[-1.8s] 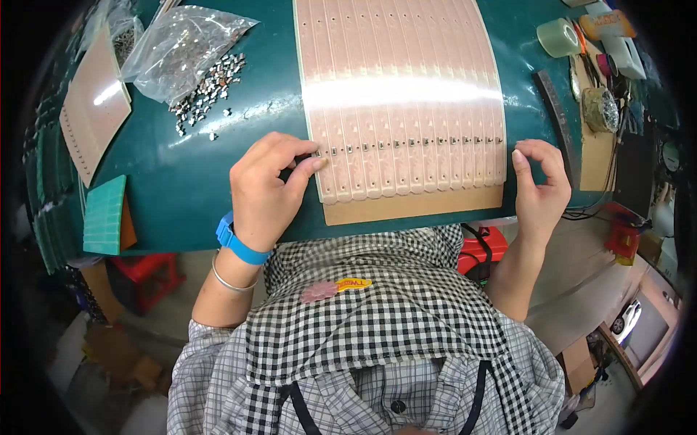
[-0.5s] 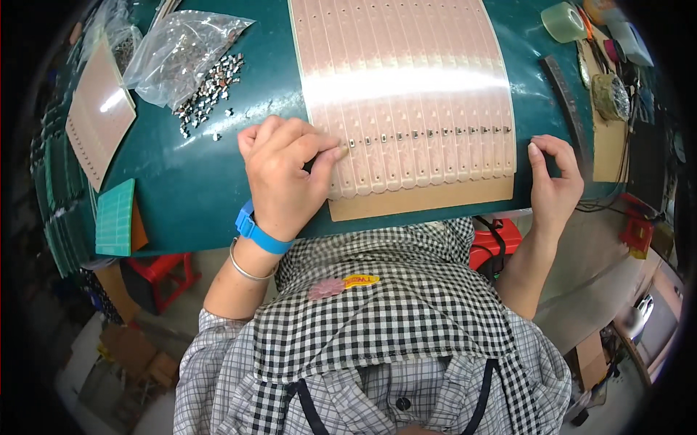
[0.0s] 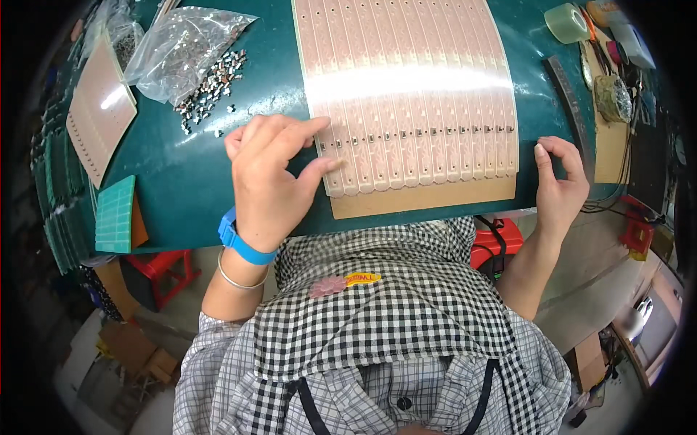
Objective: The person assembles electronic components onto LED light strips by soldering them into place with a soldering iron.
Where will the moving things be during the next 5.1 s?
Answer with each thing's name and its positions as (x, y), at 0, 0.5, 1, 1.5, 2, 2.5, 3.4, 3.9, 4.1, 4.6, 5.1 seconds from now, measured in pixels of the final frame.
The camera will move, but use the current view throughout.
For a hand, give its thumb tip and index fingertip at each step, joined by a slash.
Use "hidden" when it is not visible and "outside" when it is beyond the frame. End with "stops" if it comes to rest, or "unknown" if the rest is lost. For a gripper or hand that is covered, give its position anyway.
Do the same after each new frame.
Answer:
left hand: (329, 160)/(327, 133) (324, 150)/(323, 143) (322, 157)/(321, 138) (340, 150)/(339, 138) (352, 146)/(352, 138) (358, 145)/(358, 132) (368, 139)/(365, 138) (352, 156)/(358, 125) (350, 160)/(355, 130) (372, 143)/(370, 133) (372, 140)/(370, 137)
right hand: (541, 146)/(545, 143) (540, 145)/(544, 142) (541, 144)/(545, 141) (539, 146)/(542, 143) (534, 144)/(538, 140) (410, 142)/(412, 133) (395, 135)/(398, 136) (453, 125)/(452, 110) (433, 142)/(434, 126) (398, 138)/(395, 132) (398, 138)/(396, 132)

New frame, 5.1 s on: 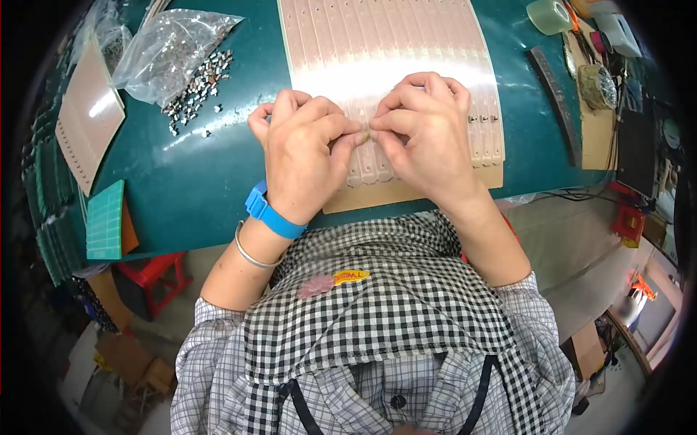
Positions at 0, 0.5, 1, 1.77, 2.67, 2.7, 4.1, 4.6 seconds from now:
left hand: (357, 135)/(355, 132) (385, 133)/(386, 122) (386, 128)/(382, 125) (407, 122)/(405, 120) (437, 122)/(435, 117) (437, 121)/(434, 118) (434, 120)/(434, 115) (432, 117)/(429, 114)
right hand: (383, 132)/(381, 126) (412, 129)/(410, 117) (410, 127)/(406, 117) (436, 116)/(432, 115) (456, 119)/(453, 114) (457, 118)/(453, 114) (451, 120)/(452, 116) (463, 117)/(463, 104)

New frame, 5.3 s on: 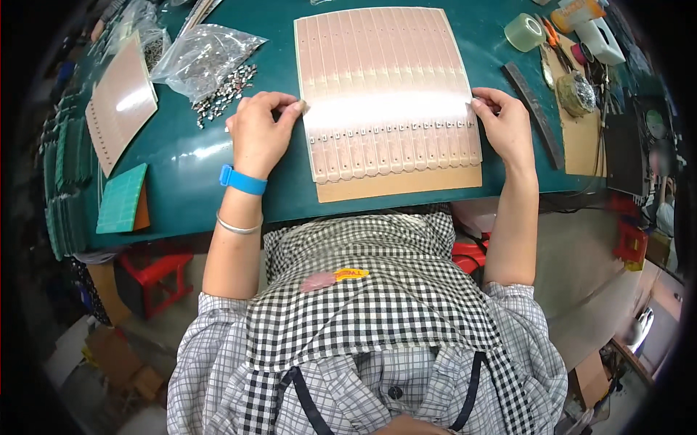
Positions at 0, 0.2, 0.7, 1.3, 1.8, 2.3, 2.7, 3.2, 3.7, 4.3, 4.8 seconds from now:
LED strip panel (white front, copper-pink back): (388, 92) (387, 92) (383, 92) (384, 88) (384, 88) (384, 88) (384, 88) (384, 88) (384, 88) (388, 92) (391, 107)
left hand: (299, 105)/(293, 105) (302, 111)/(295, 108) (309, 116)/(306, 111) (308, 125)/(306, 118) (297, 122)/(295, 114) (295, 121)/(293, 113) (298, 125)/(296, 119) (306, 132)/(304, 124) (283, 99)/(282, 95) (302, 96)/(291, 97) (284, 110)/(279, 107)
right hand: (475, 101)/(477, 91) (475, 101)/(478, 92) (431, 119)/(431, 110) (375, 130)/(372, 132) (380, 131)/(378, 129) (376, 130)/(373, 131) (382, 129)/(376, 127) (390, 123)/(385, 113) (490, 104)/(488, 93) (471, 93)/(471, 89) (480, 110)/(482, 108)

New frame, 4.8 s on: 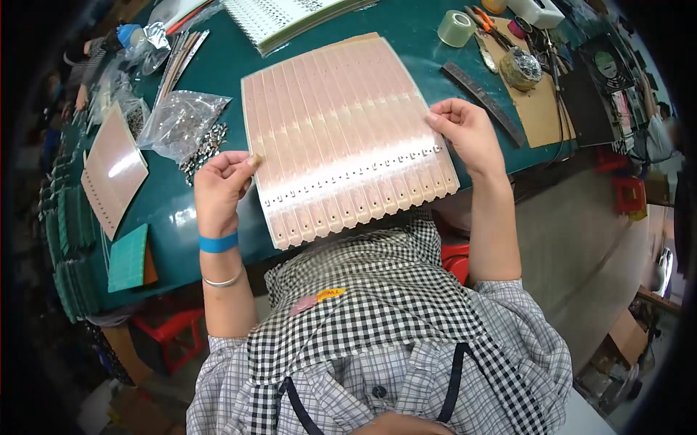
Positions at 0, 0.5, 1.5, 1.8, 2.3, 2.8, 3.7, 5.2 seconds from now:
LED strip panel (white front, copper-pink back): (346, 136) (327, 37) (353, 146) stops
left hand: (256, 160)/(252, 157) (223, 124)/(219, 121) (242, 142)/(238, 132) (258, 151)/(257, 144) (269, 159)/(268, 147) (283, 163)/(266, 140) (284, 166)/(272, 147) (306, 259)/(304, 245)
right hand: (427, 117)/(430, 114) (443, 73)/(445, 70) (455, 99)/(453, 89) (446, 103)/(438, 94) (429, 109)/(428, 91) (421, 112)/(419, 95) (418, 111)/(421, 100) (443, 287)/(421, 273)

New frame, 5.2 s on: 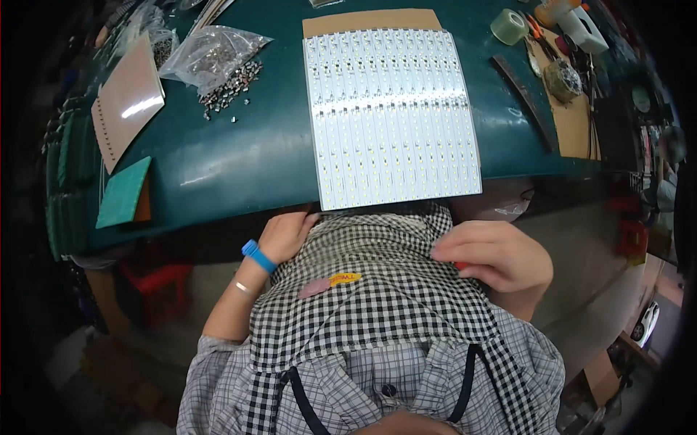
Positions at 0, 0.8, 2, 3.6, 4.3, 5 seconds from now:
thin solder wire: hidden (395, 274) (385, 211) hidden hidden (449, 56)
black-handled soldering iron: hidden (605, 100) (605, 100) (600, 102) (564, 97) (524, 82)
left hand: (315, 223)/(314, 208) (241, 273)/(246, 270) (372, 221)/(379, 204) outside (432, 58)/(426, 53) (430, 68)/(434, 62)
right hand: (463, 271)/(445, 251) (526, 261)/(524, 257) (404, 213)/(416, 211) (609, 137)/(606, 120) (593, 141)/(580, 122) (520, 118)/(535, 111)

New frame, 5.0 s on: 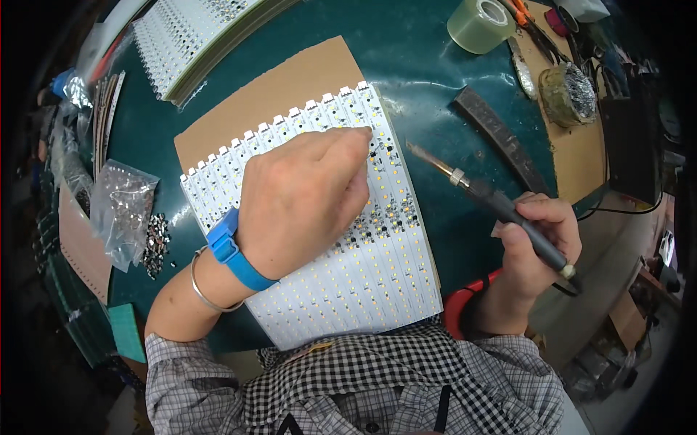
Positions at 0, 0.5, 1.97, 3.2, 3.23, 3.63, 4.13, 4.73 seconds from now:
black-handled soldering iron: (503, 209) (496, 201) (477, 200) (497, 201) (506, 198) (615, 189) (506, 183) (491, 165)
left hand: (346, 169)/(347, 165) (345, 171)/(348, 165) (348, 172)/(370, 143) (358, 169)/(354, 167) (358, 170)/(355, 166) (358, 172)/(359, 160) (356, 163)/(361, 151) (361, 165)/(364, 154)
right hand: (494, 227)/(521, 205) (496, 218)/(517, 197) (465, 211)/(492, 192) (488, 218)/(519, 197) (499, 213)/(530, 191) (603, 164)/(618, 159) (537, 195)/(530, 171) (500, 165)/(496, 148)

